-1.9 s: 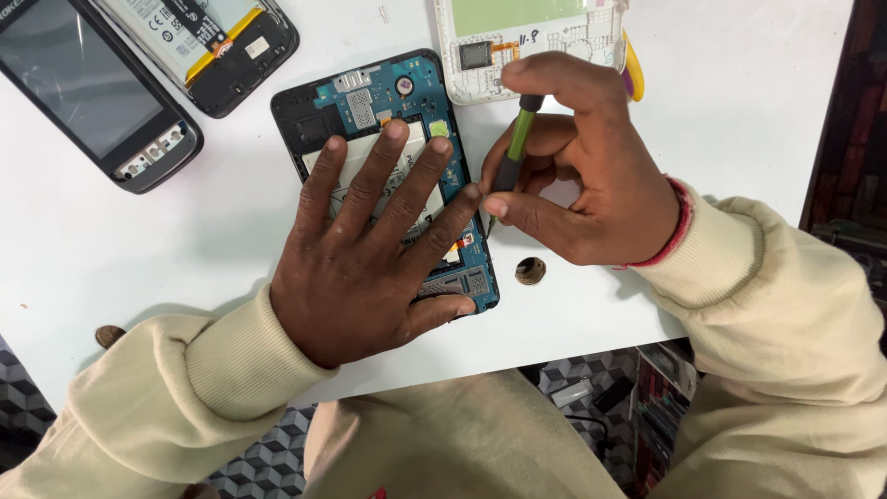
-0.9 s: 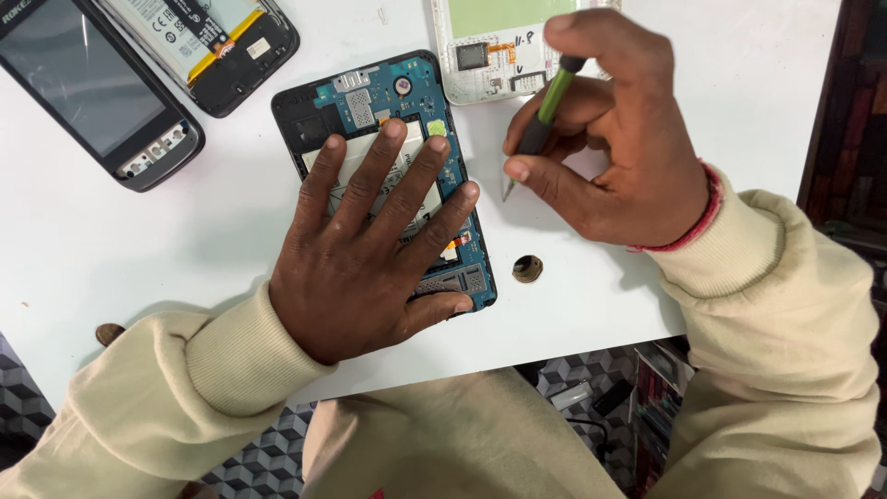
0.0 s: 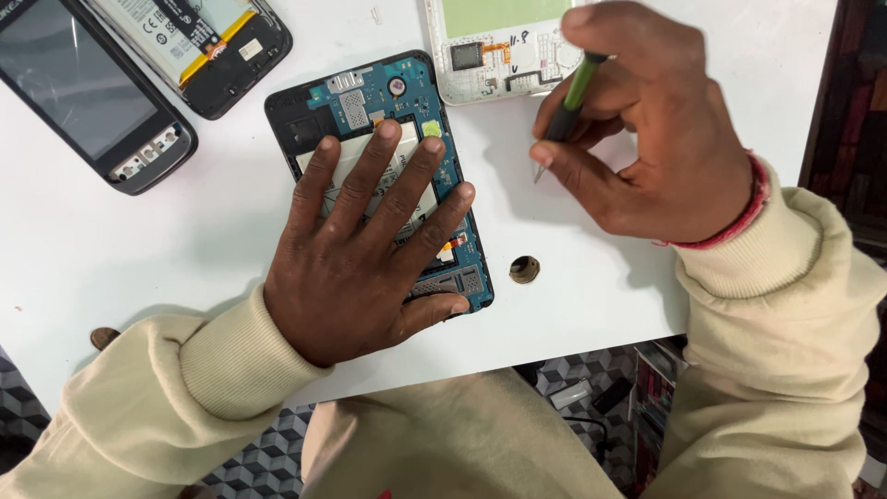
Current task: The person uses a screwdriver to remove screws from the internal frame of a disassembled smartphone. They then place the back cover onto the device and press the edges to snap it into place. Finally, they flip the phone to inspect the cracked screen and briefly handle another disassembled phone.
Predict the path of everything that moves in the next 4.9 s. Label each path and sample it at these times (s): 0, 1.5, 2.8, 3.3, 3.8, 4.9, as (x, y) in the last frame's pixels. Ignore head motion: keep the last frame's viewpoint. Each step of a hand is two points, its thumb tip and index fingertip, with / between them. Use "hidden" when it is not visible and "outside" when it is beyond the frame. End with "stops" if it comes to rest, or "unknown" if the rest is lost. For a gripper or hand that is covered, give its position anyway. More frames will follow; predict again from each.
green and black screwdriver: (568, 111) (594, 89) (590, 107) (596, 94) (604, 86) (595, 107)
right hand: (541, 142)/(589, 32) (569, 102)/(627, 20) (563, 121)/(607, 47) (565, 115)/(625, 17) (584, 106)/(634, 11) (573, 113)/(608, 41)

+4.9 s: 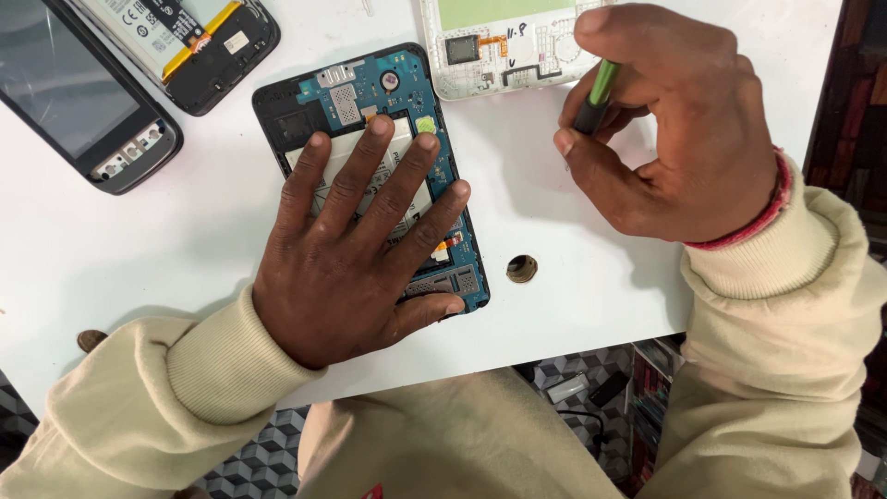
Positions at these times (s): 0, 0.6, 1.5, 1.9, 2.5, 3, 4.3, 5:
green and black screwdriver: (595, 103) (572, 113) (598, 109) (623, 87) (618, 82) (658, 22) (663, 13) (697, 16)
left hand: (469, 311)/(462, 190) (469, 311)/(461, 191) (435, 266)/(430, 214) (369, 232)/(372, 212) (375, 198)/(351, 114) (369, 203)/(353, 133) (375, 201)/(361, 133) (377, 203)/(363, 136)
right hand: (571, 109)/(610, 34) (545, 137)/(610, 31) (554, 114)/(704, 35) (571, 102)/(708, 1) (592, 98)/(740, 20) (609, 49)/outside (641, 26)/outside (669, 41)/outside

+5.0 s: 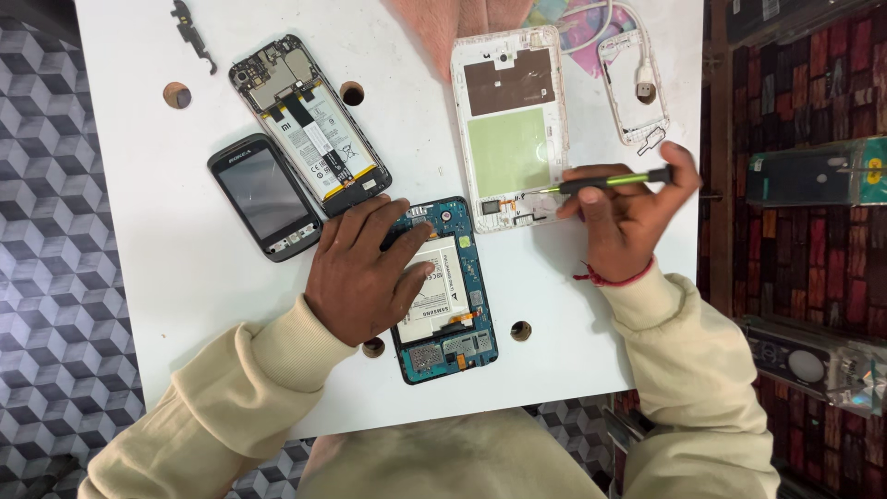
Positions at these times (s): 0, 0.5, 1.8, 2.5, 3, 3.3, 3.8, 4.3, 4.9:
green and black screwdriver: (599, 182) (576, 206) (551, 218) (634, 153) (572, 147) (566, 155) (555, 153) stops
white Samsung back cover: (510, 132) (510, 136) (525, 221) (522, 221) (522, 221) (522, 221) (522, 221) (525, 232) (547, 234)
left hand: (426, 270)/(424, 231) (427, 273)/(423, 232) (424, 275)/(420, 234) (399, 246)/(398, 237) (402, 249)/(400, 233) (402, 249)/(400, 234) (397, 248)/(399, 238) (396, 251)/(401, 235) (425, 271)/(428, 239)
right hand: (587, 192)/(649, 156) (567, 210)/(619, 176) (548, 233)/(552, 186) (649, 153)/(713, 141) (596, 161)/(593, 163) (578, 173)/(580, 167) (492, 276)/(521, 259) (502, 276)/(518, 284) (581, 299)/(587, 293)

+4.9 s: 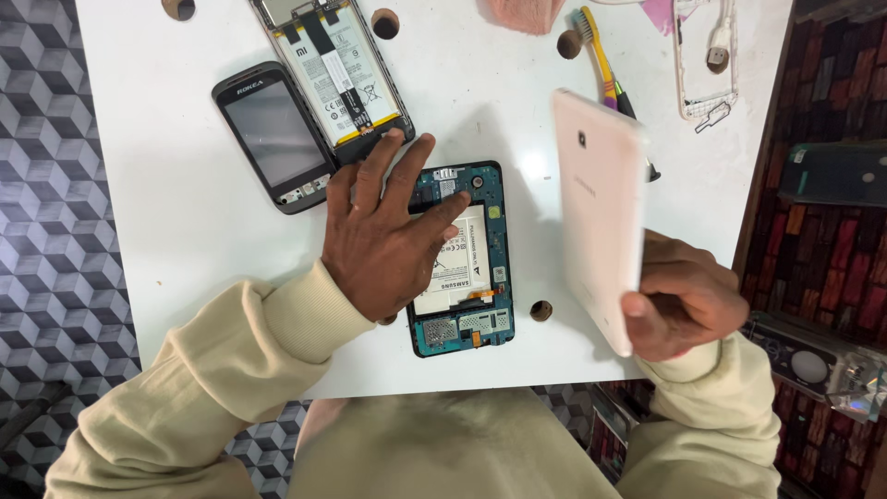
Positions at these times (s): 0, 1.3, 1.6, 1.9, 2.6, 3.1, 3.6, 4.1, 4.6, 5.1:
opened tablet body with blue circuit board: (456, 259) (456, 259) (456, 259) (456, 259) (456, 259) (456, 260) (454, 266) (455, 283) (438, 251) (444, 278)
white Samsung back cover: (600, 215) (474, 260) (576, 175) (555, 186) (596, 158) (588, 145) (604, 135) (613, 132) (616, 130) (619, 124)
left hand: (454, 240)/(461, 206) (407, 197)/(412, 156) (380, 183)/(396, 149) (379, 184)/(401, 155) (412, 202)/(432, 179) (459, 299)/(482, 217) (458, 264)/(397, 225) (480, 370)/(519, 275) (473, 288)/(436, 184) (442, 340)/(461, 210)
right hand: (628, 289)/(632, 282) (534, 277)/(530, 191) (623, 207)/(622, 126) (613, 209)/(615, 129) (646, 188)/(659, 100) (640, 183)/(663, 100) (653, 166)/(684, 87) (662, 171)/(692, 92) (661, 171)/(699, 92) (665, 165)/(706, 85)

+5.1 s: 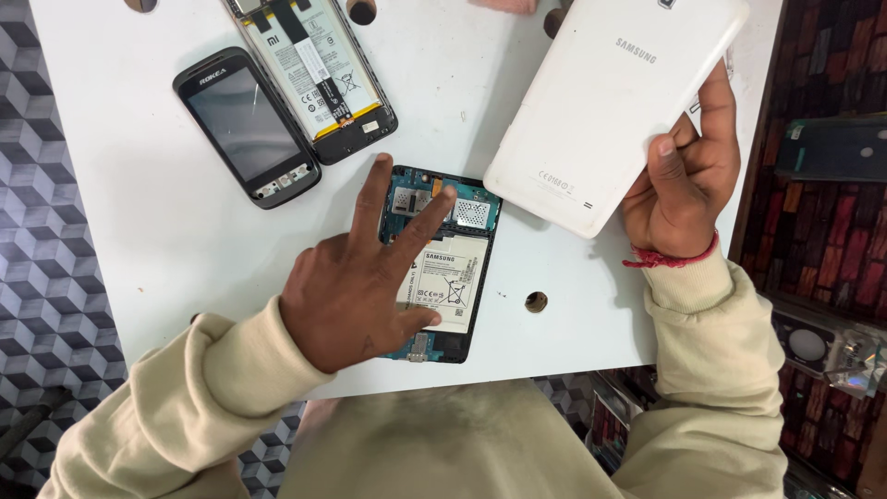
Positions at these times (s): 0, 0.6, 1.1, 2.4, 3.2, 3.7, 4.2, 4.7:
opened tablet body with blue circuit board: (431, 265) (441, 235) (397, 244) (382, 259) (441, 235) (440, 243) (441, 243) (434, 249)
white Samsung back cover: (610, 97) (526, 203) (485, 244) (445, 233) (446, 236) (443, 242) (442, 242) (436, 248)
left hand: (430, 329)/(445, 193) (449, 290)/(406, 169) (392, 204)/(401, 162) (396, 200)/(388, 135) (434, 182)/(391, 126) (445, 176)/(407, 126) (443, 182)/(426, 129) (446, 193)/(397, 145)
right hand: (658, 139)/(701, 52) (583, 224)/(586, 134) (546, 266)/(536, 176) (492, 281)/(488, 231) (460, 333)/(449, 319) (450, 339)/(450, 322) (453, 353)/(447, 321) (451, 343)/(449, 328)

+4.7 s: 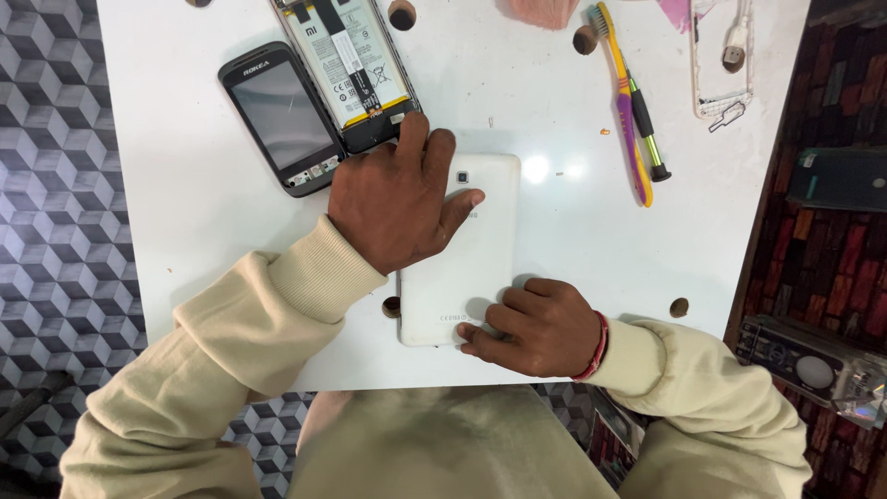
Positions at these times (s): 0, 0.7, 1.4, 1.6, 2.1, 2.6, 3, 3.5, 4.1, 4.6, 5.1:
opened tablet body with blue circuit board: (459, 249) (444, 200) (495, 179) (563, 143) (592, 127) (604, 135) (588, 204) (568, 220) (529, 275) (518, 261) (525, 270)
white Samsung back cover: (459, 249) (444, 204) (500, 186) (569, 143) (599, 132) (609, 159) (583, 228) (566, 245) (531, 353) (530, 359) (535, 376)
left hand: (472, 198)/(429, 151) (400, 139)/(389, 100) (446, 201)/(441, 153) (491, 271)/(483, 190) (485, 241)/(482, 210) (479, 234)/(467, 227) (487, 251)/(476, 215) (462, 235)/(468, 220) (480, 391)/(494, 310) (496, 378)/(501, 316) (510, 372)/(505, 328)
right hand: (468, 342)/(467, 328) (487, 290)/(497, 284) (542, 244)/(546, 201) (568, 216)/(585, 177) (558, 231)/(590, 168) (544, 240)/(554, 217) (538, 241)/(538, 230) (531, 245)/(533, 243) (531, 255)/(543, 213) (560, 353)/(570, 296) (567, 397)/(578, 339)

